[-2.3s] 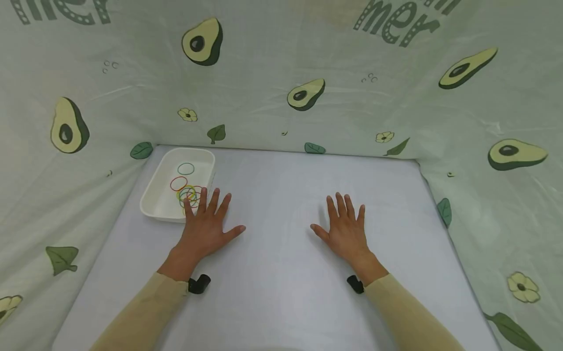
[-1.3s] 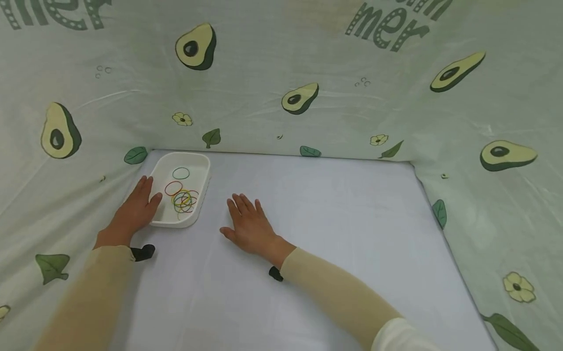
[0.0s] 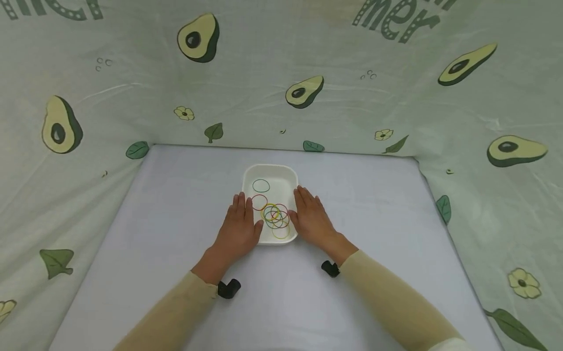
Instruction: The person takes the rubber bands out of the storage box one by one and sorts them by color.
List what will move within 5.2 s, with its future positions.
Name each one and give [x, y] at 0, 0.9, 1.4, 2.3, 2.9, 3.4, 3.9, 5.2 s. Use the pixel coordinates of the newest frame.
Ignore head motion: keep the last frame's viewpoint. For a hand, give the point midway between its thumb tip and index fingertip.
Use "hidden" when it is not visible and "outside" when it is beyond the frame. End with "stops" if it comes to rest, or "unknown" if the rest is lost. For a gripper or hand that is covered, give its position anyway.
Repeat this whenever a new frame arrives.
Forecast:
green rubber band: [273, 214] [273, 214] [273, 214] [273, 214] [273, 214] [277, 215] [277, 214] [282, 193]
right hand: [294, 202] [301, 204] [301, 204] [285, 199] [279, 208] [280, 207] [282, 209] [290, 187]

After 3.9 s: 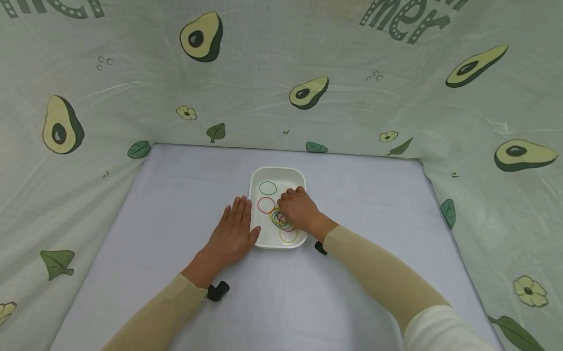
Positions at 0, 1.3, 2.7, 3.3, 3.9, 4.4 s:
green rubber band: [280, 216] [285, 195] [323, 185] stops
right hand: [285, 210] [293, 189] [332, 180] [334, 179] stops

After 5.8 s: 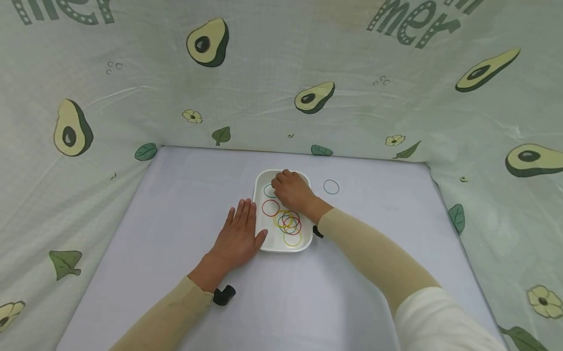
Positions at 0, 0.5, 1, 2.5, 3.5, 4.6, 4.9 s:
green rubber band: [273, 191] [272, 191] [272, 192] [272, 203] [279, 199] [346, 188] [348, 190]
right hand: [275, 190] [275, 196] [275, 196] [265, 200] [284, 191] [355, 180] [360, 184]

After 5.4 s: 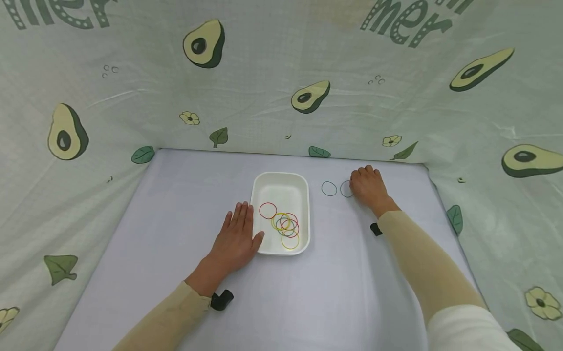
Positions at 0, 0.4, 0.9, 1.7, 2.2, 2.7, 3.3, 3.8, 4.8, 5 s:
green rubber band: [285, 225] [285, 225] [285, 225] [285, 225] [285, 225] [285, 225] [280, 218] [283, 208] [348, 181] [363, 188]
right hand: [359, 181] [356, 179] [306, 184] [279, 219] [278, 218] [280, 217] [283, 204] [289, 199] [361, 173] [377, 180]

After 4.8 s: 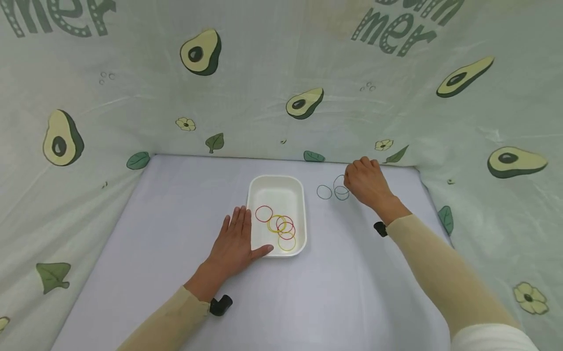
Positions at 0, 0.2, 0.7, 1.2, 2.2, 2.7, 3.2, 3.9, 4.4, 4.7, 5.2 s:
green rubber band: [341, 184] [357, 191] stops
red rubber band: [264, 214] [264, 214] [264, 214] [264, 214] [264, 214] [264, 214] [264, 214] [264, 213] [271, 221] stops
right hand: [354, 176] [370, 183] [376, 189] [372, 187] [360, 180] [306, 179] [274, 204] [274, 214] [281, 214] [277, 215] [277, 216]

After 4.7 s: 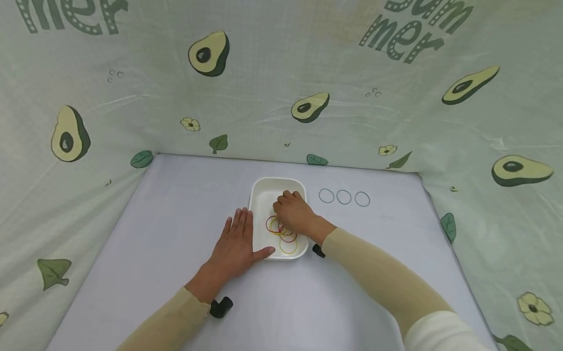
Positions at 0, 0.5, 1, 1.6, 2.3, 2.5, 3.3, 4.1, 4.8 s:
red rubber band: [274, 224] [273, 225] [277, 219] [316, 191] [330, 214] stops
right hand: [279, 217] [279, 218] [282, 210] [326, 186] [338, 209] [338, 206] [336, 205] [306, 197] [283, 217]

